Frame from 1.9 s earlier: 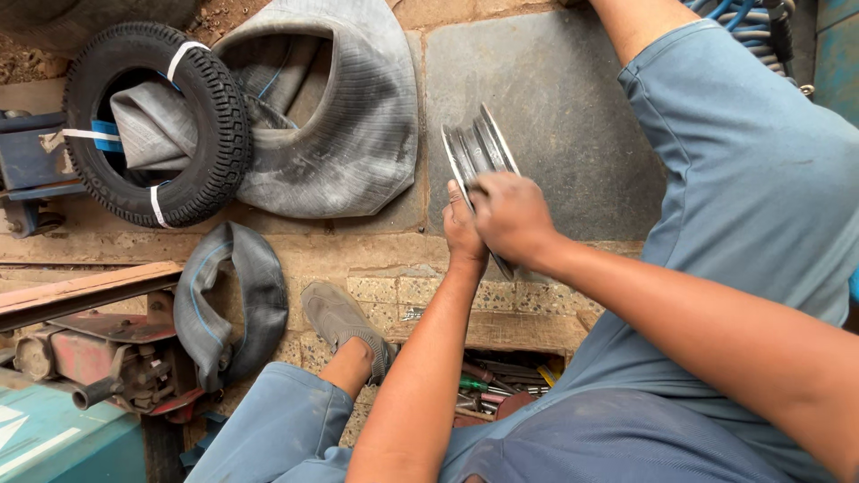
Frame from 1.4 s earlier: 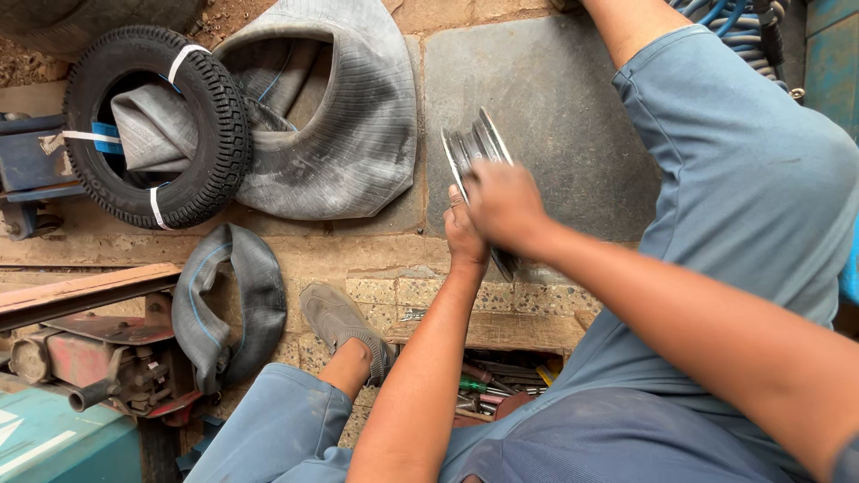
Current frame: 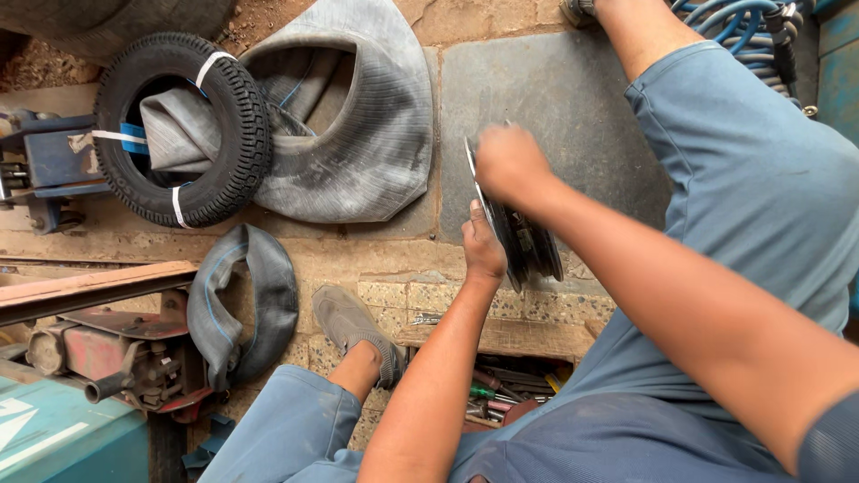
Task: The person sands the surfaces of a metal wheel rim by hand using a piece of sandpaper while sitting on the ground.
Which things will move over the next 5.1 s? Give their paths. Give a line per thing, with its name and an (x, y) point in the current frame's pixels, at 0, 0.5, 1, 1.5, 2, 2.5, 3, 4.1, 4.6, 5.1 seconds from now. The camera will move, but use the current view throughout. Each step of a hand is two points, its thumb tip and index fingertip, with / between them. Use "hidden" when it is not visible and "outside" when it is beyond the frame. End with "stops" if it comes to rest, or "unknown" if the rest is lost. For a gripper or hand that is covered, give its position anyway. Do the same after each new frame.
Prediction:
metal wheel rim: (517, 225) (504, 210) (516, 231) (525, 240) (496, 185) (517, 237) (523, 226) (519, 220) stops
small piece of sandpaper: (485, 175) (482, 170) (479, 166) (491, 171) (484, 171) (477, 171) hidden (463, 132) stops
left hand: (473, 207)/(503, 221) (472, 205)/(503, 215) (474, 209)/(500, 216) (492, 219)/(518, 238) (476, 216)/(509, 222) (479, 216)/(511, 218) (483, 214)/(507, 222) (483, 206)/(510, 221) (482, 204)/(505, 213) (472, 196)/(505, 206)
right hand: (486, 163)/(491, 162) (488, 183)/(494, 184) (484, 171)/(489, 171) (502, 173)/(502, 176) (491, 200)/(499, 201) (490, 176)/(492, 175) (481, 157)/(488, 159) (467, 140)/(473, 143) (471, 137)/(479, 137) (473, 147)/(469, 149)

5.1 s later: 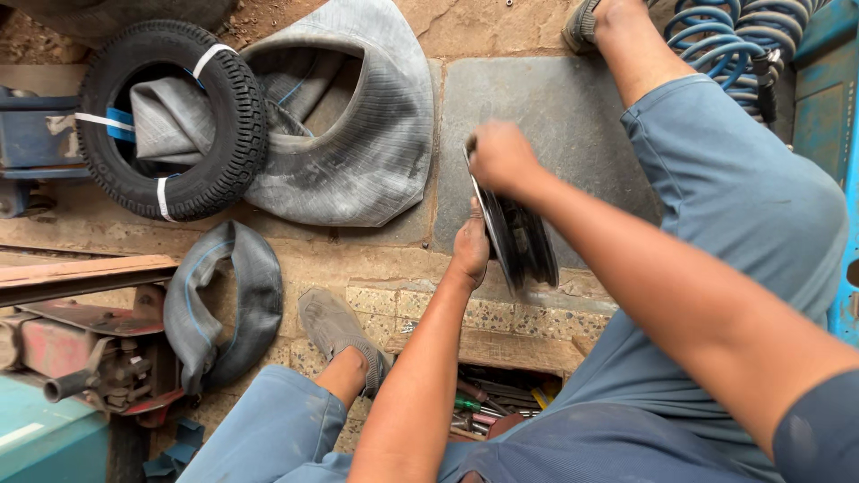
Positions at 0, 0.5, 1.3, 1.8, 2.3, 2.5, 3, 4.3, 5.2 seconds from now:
metal wheel rim: (515, 228) (495, 210) (494, 207) (495, 202) (495, 207) (494, 237) (511, 246) (515, 248) (513, 238)
small piece of sandpaper: (471, 145) (479, 208) (481, 231) (485, 222) (488, 243) (469, 204) hidden (464, 177) (457, 155)
left hand: (471, 204)/(500, 215) (449, 184)/(477, 194) (447, 178)/(477, 189) (449, 175)/(477, 194) (447, 172)/(476, 187) (444, 166)/(469, 188) (445, 170)/(477, 186) (446, 178)/(479, 196) (446, 174)/(478, 186)
right hand: (477, 156)/(472, 157) (484, 216)/(479, 210) (487, 238)/(482, 234) (487, 230)/(482, 224) (498, 252)/(491, 245) (475, 210)/(474, 209) (460, 185)/(471, 181) (467, 184)/(465, 179) (456, 167)/(458, 162)

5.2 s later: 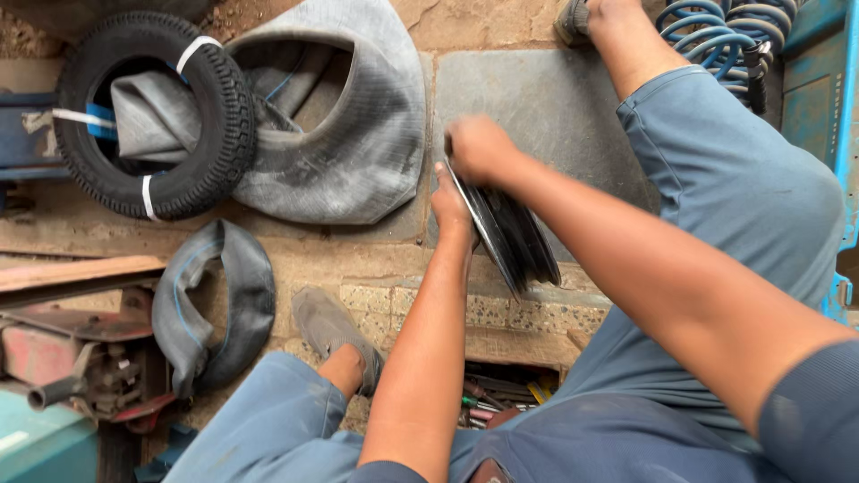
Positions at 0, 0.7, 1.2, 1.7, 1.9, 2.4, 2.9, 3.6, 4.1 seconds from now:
metal wheel rim: (505, 225) (487, 194) (473, 171) (483, 175) (499, 218) (499, 211) (499, 213) (482, 169) (483, 168)
small piece of sandpaper: (450, 142) (445, 118) (477, 196) (485, 202) (458, 133) (455, 126) (457, 124) (487, 189) (484, 188)
left hand: (439, 163)/(469, 175) (444, 169)/(473, 179) (448, 180)/(471, 177) stops
right hand: (449, 154)/(451, 149) (452, 129)/(446, 124) (481, 203)/(481, 202) (489, 209)/(488, 203) (465, 141)/(460, 137) (461, 134)/(456, 132) (459, 135)/(454, 127) (489, 199)/(486, 177) (487, 196)/(483, 165)

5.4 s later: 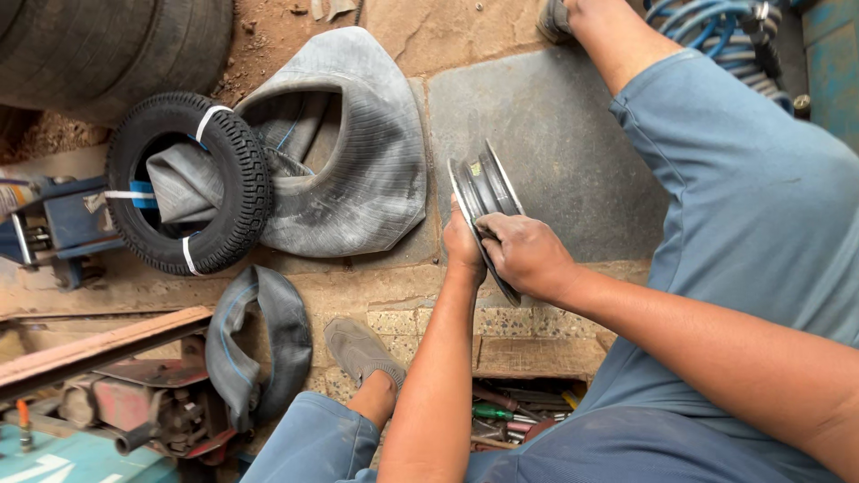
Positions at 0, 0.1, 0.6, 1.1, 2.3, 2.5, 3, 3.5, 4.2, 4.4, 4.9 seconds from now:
metal wheel rim: (486, 201) (486, 201) (492, 198) (494, 235) (486, 226) (491, 237) (472, 200) (466, 198) (472, 210) (479, 227) (465, 193)
small piece of sandpaper: (482, 229) (485, 230) (485, 223) hidden (458, 201) (444, 178) hidden hidden hidden (440, 191) (452, 213)
left hand: (450, 198)/(480, 201) (449, 200)/(479, 202) (450, 199)/(474, 205) (447, 206)/(473, 206) (429, 182)/(460, 187) (429, 191)/(457, 185) (424, 181)/(438, 179) (418, 183)/(444, 180) stops
right hand: (483, 239)/(479, 220) (486, 240)/(483, 228) (489, 225)/(487, 225) (448, 162)/(451, 162) (466, 212)/(465, 209) (442, 189)/(455, 189) (459, 209)/(456, 207) (459, 213)/(457, 211) (452, 203)/(453, 205) (442, 192)/(448, 196) (463, 223)/(466, 222)

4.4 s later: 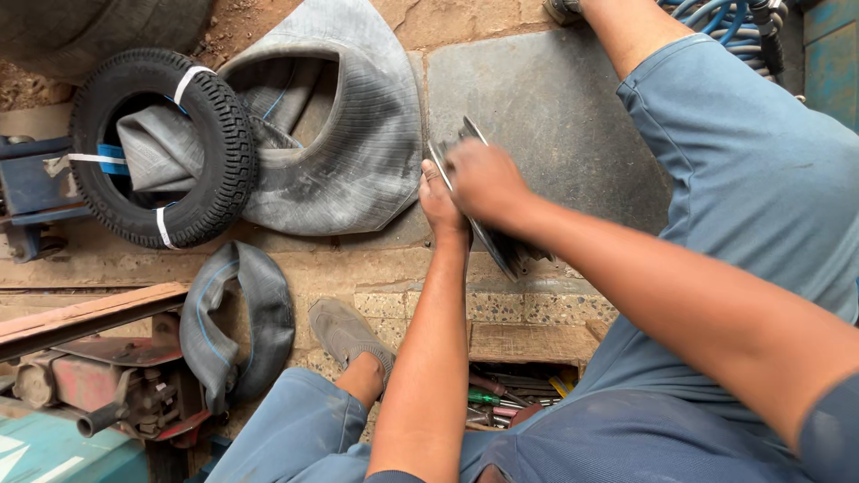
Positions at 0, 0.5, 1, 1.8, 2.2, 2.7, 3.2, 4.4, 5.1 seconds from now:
metal wheel rim: (483, 208) (472, 172) (473, 179) (478, 178) (493, 215) (480, 174) (481, 183) (482, 171) (485, 187)
small piece of sandpaper: (450, 168) (461, 190) (473, 213) (474, 206) (474, 201) (474, 194) hidden (477, 192) hidden
left hand: (424, 162)/(450, 156) (424, 159)/(452, 157) (422, 163)/(452, 158) (427, 165)/(457, 165) (428, 161)/(456, 162) (433, 162)/(463, 164) (438, 171)/(471, 177) (440, 163)/(460, 170) (444, 183)/(469, 173)
right hand: (452, 169)/(457, 173) (472, 200)/(474, 201) (477, 216)/(473, 210) (479, 210)/(478, 212) (436, 160)/(450, 156) (476, 199)/(477, 201) (470, 188)/(475, 189) (483, 196)/(484, 200) (465, 179)/(469, 175)

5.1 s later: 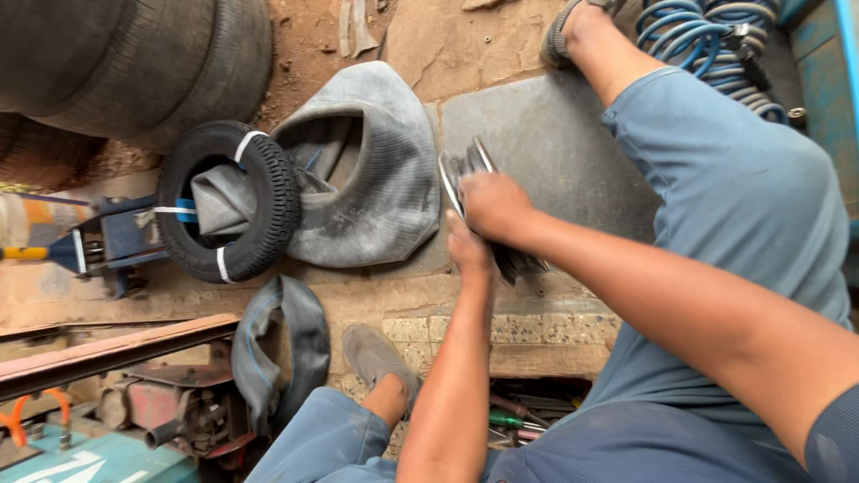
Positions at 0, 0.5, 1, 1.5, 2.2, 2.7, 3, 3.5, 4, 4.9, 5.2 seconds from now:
metal wheel rim: (486, 208) (495, 195) (493, 206) (490, 202) (491, 205) (490, 198) (505, 235) (501, 232) (500, 238) (502, 226) (498, 209)
small piece of sandpaper: hidden hidden (483, 231) (479, 225) (479, 222) (478, 220) hidden hidden hidden hidden (474, 205)
left hand: (447, 207)/(471, 197) (456, 194)/(486, 204) (452, 194)/(483, 199) (449, 193)/(481, 204) (450, 190)/(483, 202) (452, 193)/(483, 198) (450, 191)/(484, 201) (449, 192)/(480, 202) (448, 192)/(479, 194) (453, 202)/(487, 205) (456, 201)/(489, 211)
right hand: (462, 201)/(467, 198) (484, 204)/(488, 206) (489, 231)/(491, 234) (483, 225)/(487, 229) (482, 212)/(487, 212) (483, 223)/(488, 222) (460, 168)/(467, 164) (451, 190)/(462, 193) (446, 190)/(459, 191) (456, 158)/(463, 160) (478, 212)/(485, 211)

